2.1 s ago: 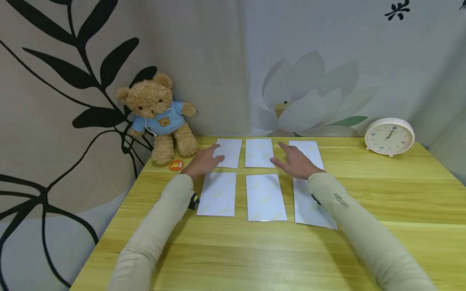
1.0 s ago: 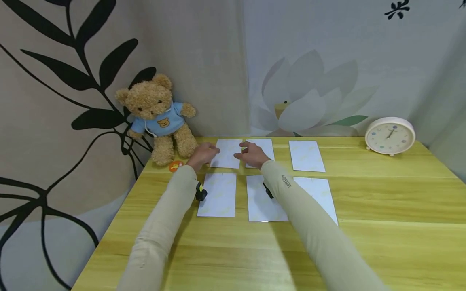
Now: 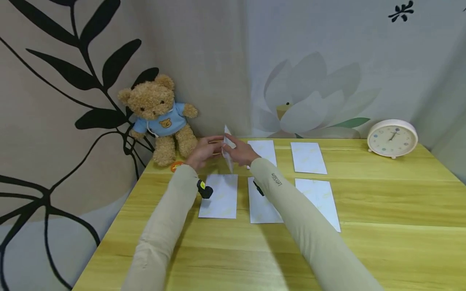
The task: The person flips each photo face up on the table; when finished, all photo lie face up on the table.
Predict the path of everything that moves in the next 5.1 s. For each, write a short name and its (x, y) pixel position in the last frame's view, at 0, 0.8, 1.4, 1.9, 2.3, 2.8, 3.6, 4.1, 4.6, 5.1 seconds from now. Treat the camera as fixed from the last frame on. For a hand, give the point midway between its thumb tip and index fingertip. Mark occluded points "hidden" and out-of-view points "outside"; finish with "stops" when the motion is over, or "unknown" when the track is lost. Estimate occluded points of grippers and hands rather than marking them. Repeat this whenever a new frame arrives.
sunflower photo: (263, 153) (263, 153) (263, 153) (263, 153) (263, 153) (263, 155) (261, 146) (259, 147) (264, 143) (263, 154)
left hand: (219, 140) (219, 148) (213, 152) (213, 152) (238, 148) (248, 151) (252, 140) (257, 137) (247, 143) (244, 152)
right hand: (219, 139) (238, 141) (232, 150) (233, 150) (255, 145) (267, 154) (252, 139) (260, 135) (274, 140) (271, 150)

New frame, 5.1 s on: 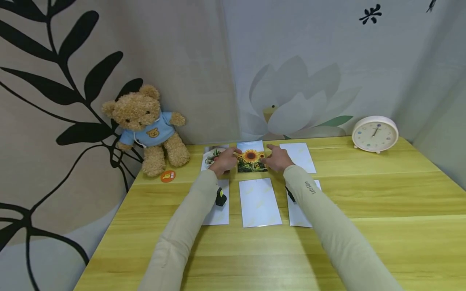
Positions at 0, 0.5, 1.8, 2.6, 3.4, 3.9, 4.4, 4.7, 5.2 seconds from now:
green leaves photo: (299, 158) (299, 158) (293, 152) (288, 144) (294, 154) stops
left hand: (234, 156) (240, 155) (279, 152) (287, 140) (276, 149) (282, 150) (264, 150) (224, 163) (189, 197)
right hand: (259, 152) (259, 153) (289, 151) (290, 138) (305, 148) (303, 149) (293, 151) (275, 161) (223, 197)

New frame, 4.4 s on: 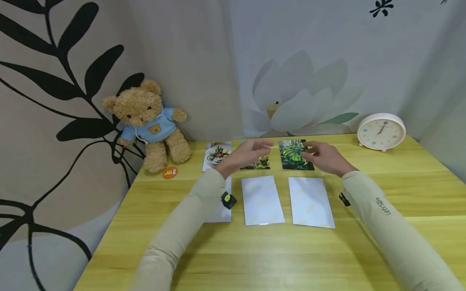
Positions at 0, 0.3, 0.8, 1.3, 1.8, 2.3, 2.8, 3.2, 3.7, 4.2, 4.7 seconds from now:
fruit tart photo: (219, 204) (219, 204) (219, 204) (213, 202) (216, 196) (214, 194) (218, 184) (220, 185) (218, 187) (212, 196) (212, 201)
left hand: (267, 148) (226, 161) (190, 195) (194, 195) (200, 181) (206, 180) (201, 183) (200, 185) (199, 190) (198, 197) (201, 201)
right hand: (296, 149) (279, 159) (225, 195) (214, 202) (203, 188) (206, 181) (220, 177) (230, 172) (226, 179) (222, 188) (220, 192)

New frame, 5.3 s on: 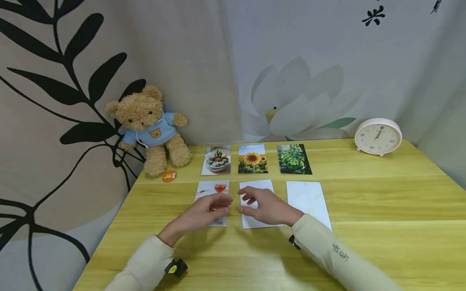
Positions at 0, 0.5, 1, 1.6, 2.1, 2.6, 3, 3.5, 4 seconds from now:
croissant and coffee photo: (259, 203) (260, 204) (252, 197) (251, 192) (254, 191) (254, 201) stops
left hand: (227, 203) (241, 201) (236, 188) (248, 183) (246, 194) (242, 200) (244, 204) (268, 202) (294, 200)
right hand: (234, 201) (260, 206) (244, 194) (249, 180) (264, 179) (266, 195) (263, 196) (276, 200) (315, 212)

